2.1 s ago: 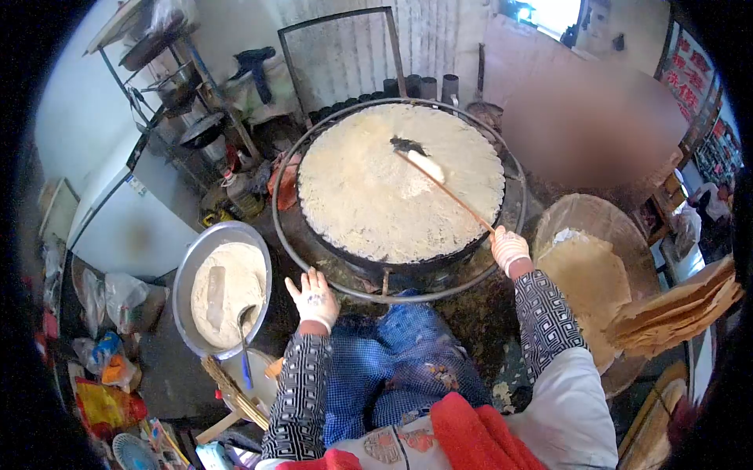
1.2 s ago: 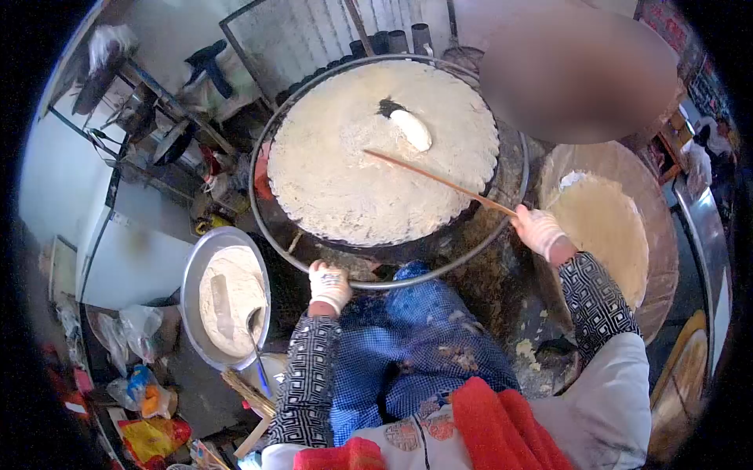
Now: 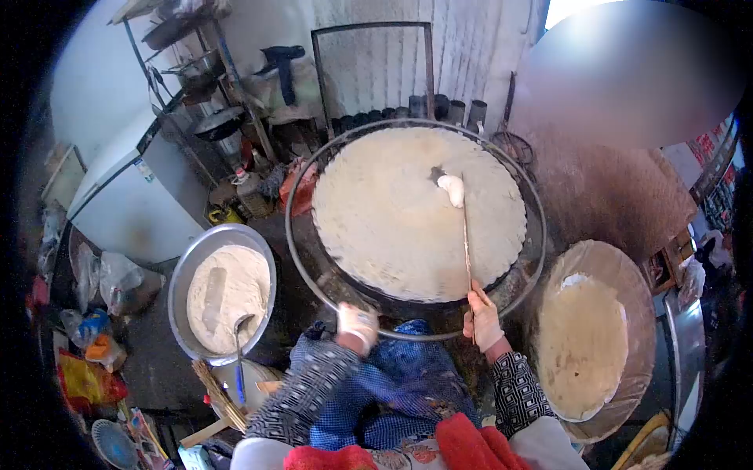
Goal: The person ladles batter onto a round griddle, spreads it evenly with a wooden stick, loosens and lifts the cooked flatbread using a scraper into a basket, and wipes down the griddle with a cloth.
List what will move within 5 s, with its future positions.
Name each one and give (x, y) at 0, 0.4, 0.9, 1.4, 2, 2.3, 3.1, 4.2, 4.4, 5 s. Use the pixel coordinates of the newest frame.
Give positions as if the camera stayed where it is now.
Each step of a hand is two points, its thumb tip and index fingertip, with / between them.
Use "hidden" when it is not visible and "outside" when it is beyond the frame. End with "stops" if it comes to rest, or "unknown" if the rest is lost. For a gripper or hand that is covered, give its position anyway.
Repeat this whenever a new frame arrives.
short wooden spreading stick: (467, 241) (440, 237) (407, 250) (417, 279) (462, 290) (426, 277) (420, 281) (451, 245) (399, 248) (427, 239)
metal ladle with blue handle: (238, 351) (238, 351) (236, 352) (218, 355) (396, 228) (419, 251) (230, 326) (238, 337) stops
left hand: (369, 330)/(366, 326) (428, 402)/(427, 390) (257, 384)/(235, 362) (248, 398)/(227, 383) (392, 286)/(385, 254) (440, 293)/(428, 272) (226, 352)/(232, 354) (348, 321)/(334, 308) (395, 339)/(377, 327) (370, 336)/(367, 314)
right hand: (473, 293)/(470, 284) (449, 285)/(448, 275) (416, 305)/(415, 297) (416, 347)/(417, 332) (452, 358)/(452, 342) (421, 354)/(416, 339) (480, 330)/(477, 309) (459, 318)/(461, 300) (429, 314)/(430, 300) (450, 305)/(450, 292)

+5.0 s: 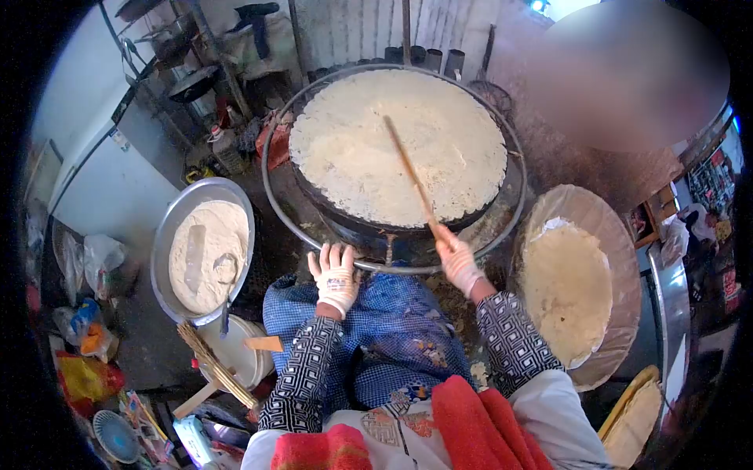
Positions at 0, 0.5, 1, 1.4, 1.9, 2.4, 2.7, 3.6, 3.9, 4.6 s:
short wooden spreading stick: (413, 176) (404, 173) (358, 194) (407, 185) (489, 132) (489, 148) (406, 229) (220, 378) (220, 378) hidden
long flat wooden paddle: (264, 343) (264, 343) (264, 343) (264, 343) (264, 343) (264, 343) (264, 343) (267, 359) (303, 361) (363, 270)
left hand: (362, 273)/(357, 251) (376, 275)/(371, 263) (378, 275)/(379, 266) (377, 276)/(373, 266) (303, 239)/(300, 237) (285, 214)/(284, 214) (339, 268)/(339, 271) (383, 333)/(386, 321) (379, 339)/(380, 324) (391, 298)/(381, 262)
right hand: (436, 239)/(435, 227) (452, 237)/(448, 215) (388, 253)/(388, 234) (457, 247)/(448, 218) (508, 180)/(509, 167) (509, 199)/(512, 185) (435, 298)/(434, 272) (276, 389)/(274, 382) (361, 384)/(355, 378) (430, 365)/(431, 342)

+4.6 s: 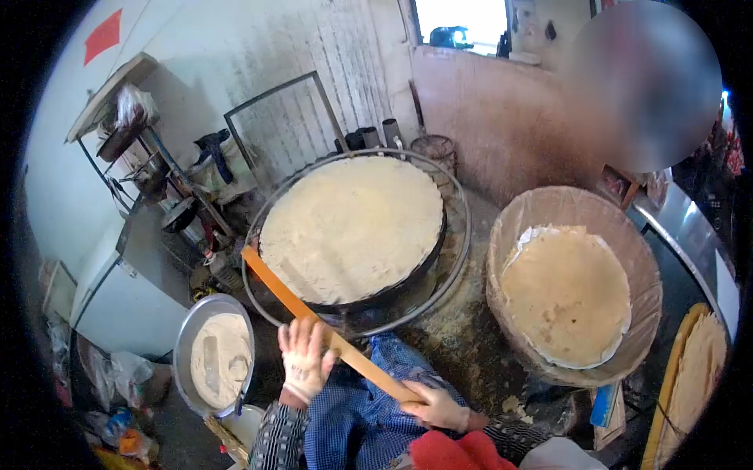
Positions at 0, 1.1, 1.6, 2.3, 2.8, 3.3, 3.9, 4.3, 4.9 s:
long flat wooden paddle: (334, 341) (309, 309) (433, 279) (336, 317) (338, 312) (414, 276) (414, 281) (341, 296) (442, 284)
left hand: (339, 353)/(321, 325) (294, 300)/(279, 269) (425, 291)/(414, 243) (320, 306)/(303, 275) (319, 339)/(309, 332) (425, 338)/(413, 306) (406, 274)/(397, 241) (331, 290)/(316, 260) (428, 299)/(417, 253)
right hand: (404, 408)/(405, 388) (348, 347)/(348, 329) (467, 388)/(478, 359) (379, 366)/(376, 348) (412, 340)/(407, 319) (459, 377)/(467, 355) (444, 344)/(442, 333) (382, 342)/(380, 330) (473, 389)/(477, 374)

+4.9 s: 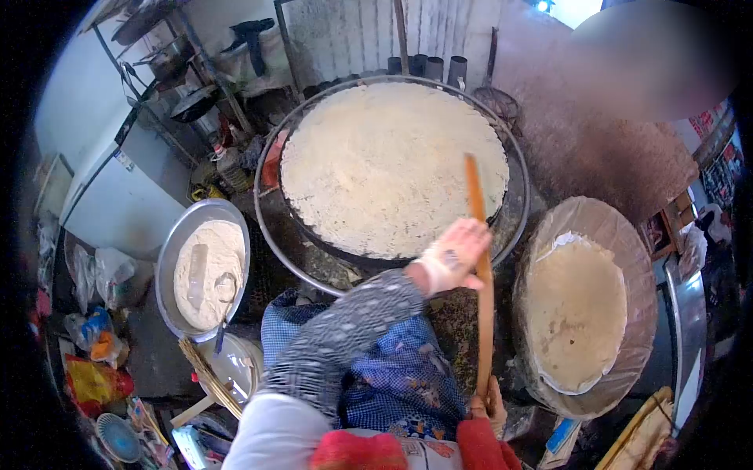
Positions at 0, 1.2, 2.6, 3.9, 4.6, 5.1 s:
long flat wooden paddle: (484, 268) (480, 182) (418, 289) (369, 257) (328, 236) (422, 220)
left hand: (474, 290)/(479, 234) (366, 307)/(354, 295) (420, 311)/(411, 254) (374, 280)/(358, 225) (326, 240)/(315, 197) (295, 267)/(296, 264)
right hand: (479, 393)/(484, 375) (486, 270)/(495, 253) (456, 397)/(461, 380) (420, 375)/(432, 350) (374, 325)/(376, 302) (467, 317)/(474, 292)

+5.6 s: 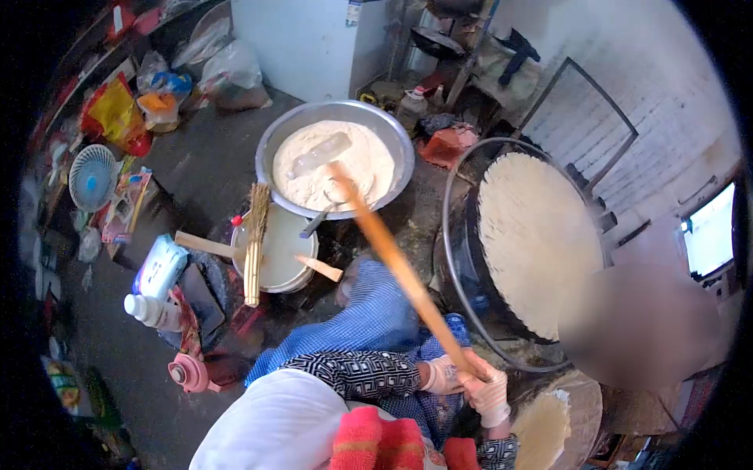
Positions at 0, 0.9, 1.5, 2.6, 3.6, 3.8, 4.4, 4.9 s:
long flat wooden paddle: (400, 268) hidden hidden (326, 303) stops
blue scraper: outside outside outside (520, 322) (523, 311) (525, 317) (524, 320) (522, 313)
left hand: (467, 382)/(484, 368) (437, 343)/(447, 333) (449, 365)/(456, 354) (455, 324)/(478, 312) (473, 350)/(473, 347) (461, 397)/(483, 386) (421, 316)/(428, 291) (423, 313)/(429, 289)
right hand: (461, 378)/(467, 359) (455, 446)/(453, 448) outside (518, 331)/(523, 320) (529, 317)/(531, 316) (532, 322)/(533, 322) (535, 327)/(535, 324) (533, 323)/(534, 317)

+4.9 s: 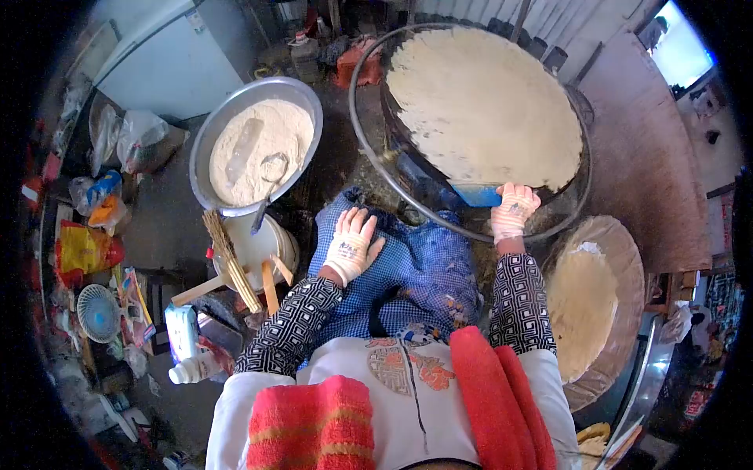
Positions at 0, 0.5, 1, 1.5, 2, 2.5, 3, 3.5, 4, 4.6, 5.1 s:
blue scraper: (480, 194) (456, 165) (435, 146) (428, 142) (435, 122) (450, 107) (424, 90) (422, 88) (420, 82) (430, 86) (419, 91)
round rotating griddle with ring rail: (478, 122) (478, 122) (478, 122) (474, 123) (483, 112) (495, 102) (473, 97) stops
left hand: (380, 241)/(373, 216) (393, 232)/(386, 204) (328, 123)/(328, 99) (390, 186)/(385, 189) (447, 245)/(451, 224) (359, 149)/(357, 135) (467, 227)/(459, 220) (337, 122)/(340, 105) (407, 183)/(403, 188) (383, 190)/(381, 180) (345, 119)/(344, 109)
right hand: (502, 197)/(500, 192) (479, 172)/(478, 166) (469, 172)/(465, 158) (460, 172)/(455, 158) (451, 160)/(452, 155) (448, 147)/(448, 135) (439, 136)/(439, 127) (441, 131)/(439, 120) (439, 128)/(438, 118) (447, 125)/(447, 117) (441, 129)/(438, 125)

